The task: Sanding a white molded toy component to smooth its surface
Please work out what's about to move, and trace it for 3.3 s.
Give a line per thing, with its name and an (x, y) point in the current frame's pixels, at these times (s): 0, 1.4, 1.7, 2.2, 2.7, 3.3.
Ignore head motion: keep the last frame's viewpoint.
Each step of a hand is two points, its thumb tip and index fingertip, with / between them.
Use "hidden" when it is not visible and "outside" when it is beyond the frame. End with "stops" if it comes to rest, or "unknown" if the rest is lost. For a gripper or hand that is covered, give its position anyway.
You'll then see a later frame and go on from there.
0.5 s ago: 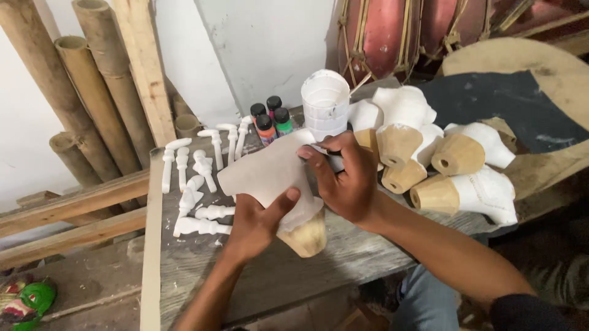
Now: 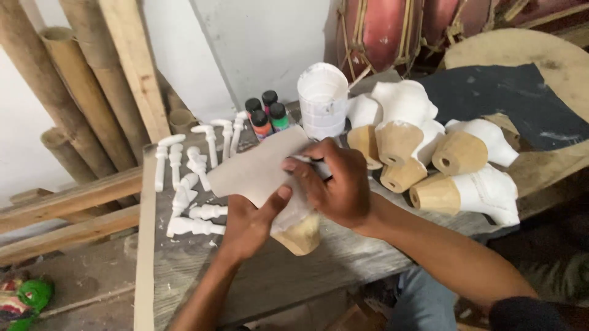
small folded gray sandpaper: (313, 165) (312, 157) (303, 164) (321, 144) (304, 168) (317, 154)
left hand: (293, 190)/(285, 204) (297, 174)/(291, 203) (285, 192)/(280, 216) (299, 174)/(281, 217) (303, 179)/(287, 219) (295, 189)/(256, 158)
right hand: (288, 158)/(307, 160) (289, 148)/(307, 157) (276, 161)/(296, 167) (301, 133)/(323, 144) (280, 158)/(304, 169) (299, 148)/(318, 155)

